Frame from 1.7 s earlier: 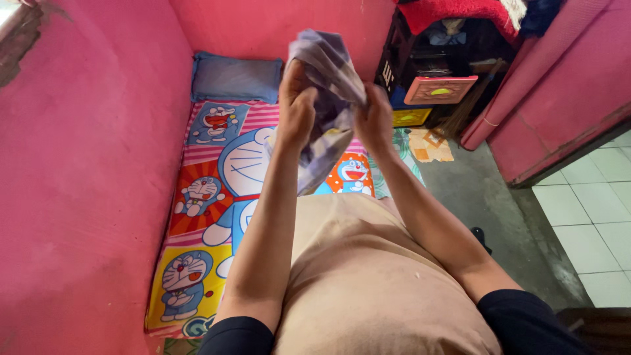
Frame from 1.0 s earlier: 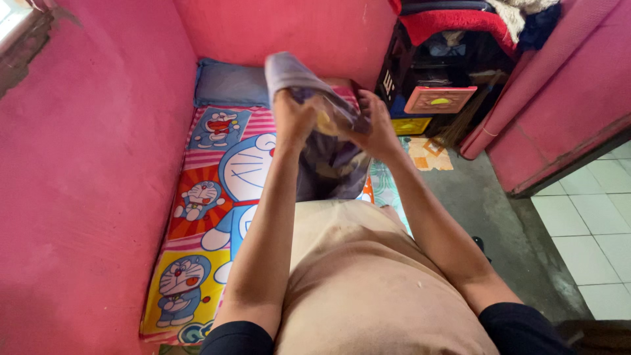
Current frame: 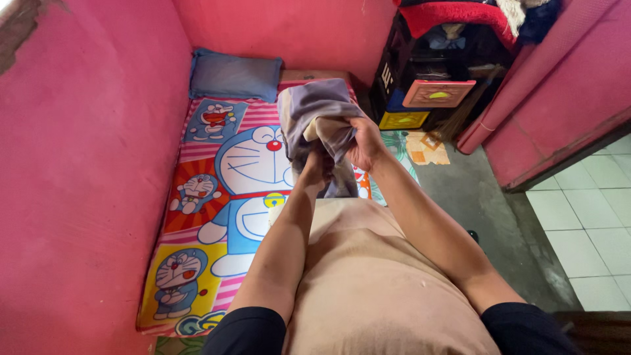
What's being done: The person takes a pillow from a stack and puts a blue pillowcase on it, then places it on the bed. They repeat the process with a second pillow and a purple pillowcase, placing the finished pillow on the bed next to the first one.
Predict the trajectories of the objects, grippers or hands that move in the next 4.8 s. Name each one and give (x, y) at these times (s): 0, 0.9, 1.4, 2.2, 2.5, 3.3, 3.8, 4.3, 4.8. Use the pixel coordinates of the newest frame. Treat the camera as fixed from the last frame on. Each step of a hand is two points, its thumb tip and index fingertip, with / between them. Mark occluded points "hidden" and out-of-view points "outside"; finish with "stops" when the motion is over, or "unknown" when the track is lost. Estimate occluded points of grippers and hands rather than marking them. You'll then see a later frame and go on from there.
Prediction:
purple patterned pillowcase: (319, 128) (332, 164) (329, 183) (334, 172) (339, 164) (324, 207) (320, 233) (317, 188) (317, 136)
beige pillow: (373, 286) (368, 292) (367, 292) (366, 290) (366, 288) (360, 292) (351, 299) (349, 277) (351, 256)
left hand: (322, 139)/(330, 155) (316, 175)/(316, 172) (336, 153)/(344, 148) (319, 139)/(323, 129) (326, 127)/(327, 119) (282, 194)/(276, 196) (274, 239)/(269, 240) (253, 196)/(247, 201) (247, 138)/(257, 143)
right hand: (346, 112)/(334, 105) (370, 189)/(378, 172) (346, 171)/(343, 134) (339, 147)/(350, 147) (360, 136)/(364, 129) (368, 197)/(367, 181) (358, 240)/(359, 240) (365, 188)/(363, 193) (380, 147)/(376, 156)

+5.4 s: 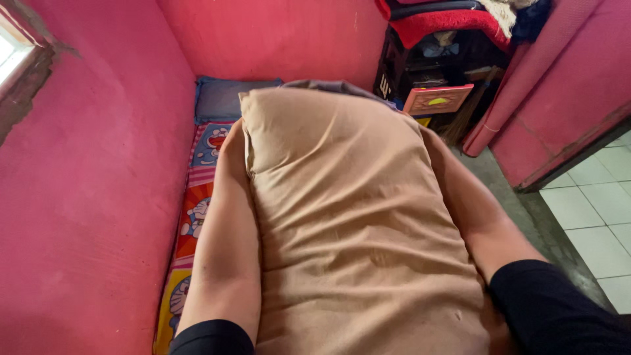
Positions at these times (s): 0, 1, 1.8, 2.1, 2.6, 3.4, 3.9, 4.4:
purple patterned pillowcase: (327, 87) (342, 155) (336, 146) (324, 140) (303, 149) (319, 189) (327, 187) (326, 172)
beige pillow: (355, 232) (357, 261) (363, 249) (359, 248) (363, 255) (373, 282) (370, 283) (365, 273)
left hand: (256, 115)/(266, 126) (262, 159)/(268, 165) (268, 154)/(269, 156) (256, 143)/(255, 154) (261, 152)/(260, 148) (279, 206)/(265, 222) (289, 201)/(275, 214) (287, 186)/(266, 193)
right hand: (386, 122)/(385, 130) (366, 162)/(365, 157) (357, 148)/(359, 149) (344, 136)/(345, 137) (332, 136)/(329, 132) (361, 175)/(356, 171) (369, 187)/(374, 196) (371, 169)/(367, 170)

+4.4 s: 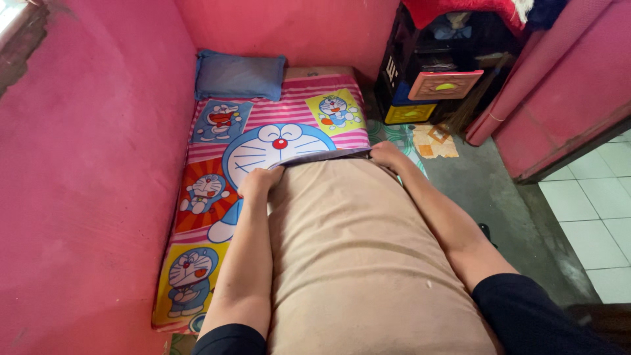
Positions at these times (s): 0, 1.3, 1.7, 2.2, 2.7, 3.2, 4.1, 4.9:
purple patterned pillowcase: (325, 155) (323, 140) (334, 147) (340, 149) (339, 152) (317, 164) (319, 177) (328, 181)
beige pillow: (357, 261) (353, 263) (354, 263) (359, 263) (357, 262) (356, 266) (354, 278) (364, 281)
left hand: (283, 169)/(261, 174) (321, 138)/(315, 140) (331, 145)/(332, 143) (331, 147)/(337, 147) (336, 153)/(337, 149) (275, 173)/(276, 172) (261, 185)/(261, 192) (267, 190)/(269, 186)
right hand: (373, 155)/(368, 155) (324, 160)/(320, 157) (336, 158)/(342, 137) (337, 155)/(346, 150) (344, 154)/(351, 150) (353, 154)/(355, 151) (377, 183)/(376, 191) (389, 192)/(389, 184)

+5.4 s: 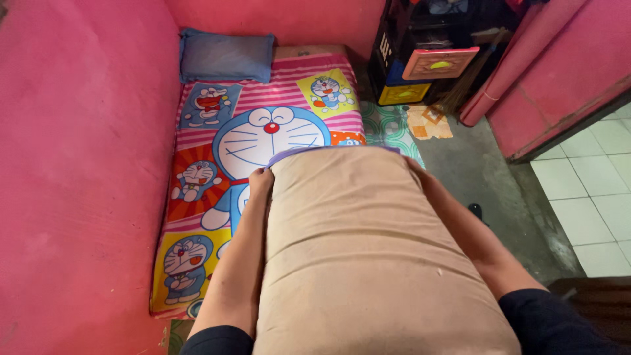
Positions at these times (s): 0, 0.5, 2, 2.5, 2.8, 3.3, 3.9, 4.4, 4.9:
purple patterned pillowcase: (320, 148) (327, 175) (335, 138) (338, 141) (337, 143) (332, 141) (272, 151) (291, 153) (288, 155)
beige pillow: (367, 254) (369, 266) (362, 247) (356, 250) (358, 249) (352, 249) stops
left hand: (267, 170)/(271, 171) (272, 196)/(273, 206) (281, 154)/(284, 154) (278, 151)/(278, 143) (276, 148)/(280, 144) (270, 154)/(272, 151) (345, 146)/(335, 122) (351, 152)/(341, 141) (350, 147)/(349, 136)
right hand: (389, 161)/(387, 163) (385, 169)/(385, 168) (404, 145)/(402, 142) (402, 150)/(399, 144) (395, 156)/(401, 150) (387, 159)/(386, 162) (345, 141)/(343, 146) (364, 136)/(364, 135) (361, 141)/(356, 146)

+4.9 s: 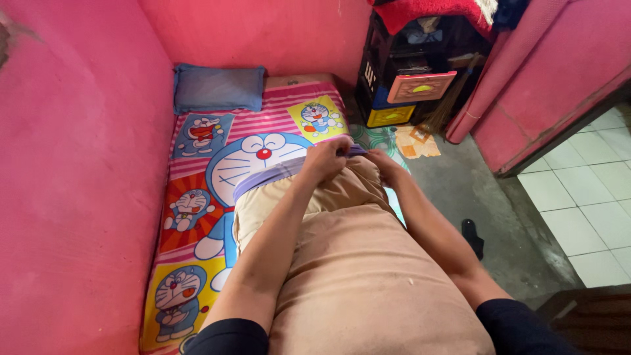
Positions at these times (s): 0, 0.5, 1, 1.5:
purple patterned pillowcase: (290, 169) (294, 167) (293, 176) (290, 191)
left hand: (349, 159)/(348, 148) (355, 167)/(355, 158) (343, 169)/(349, 159) (337, 177)/(340, 168)
right hand: (361, 154)/(356, 159) (362, 152)/(355, 153) (355, 153)/(356, 150) (351, 175)/(349, 170)

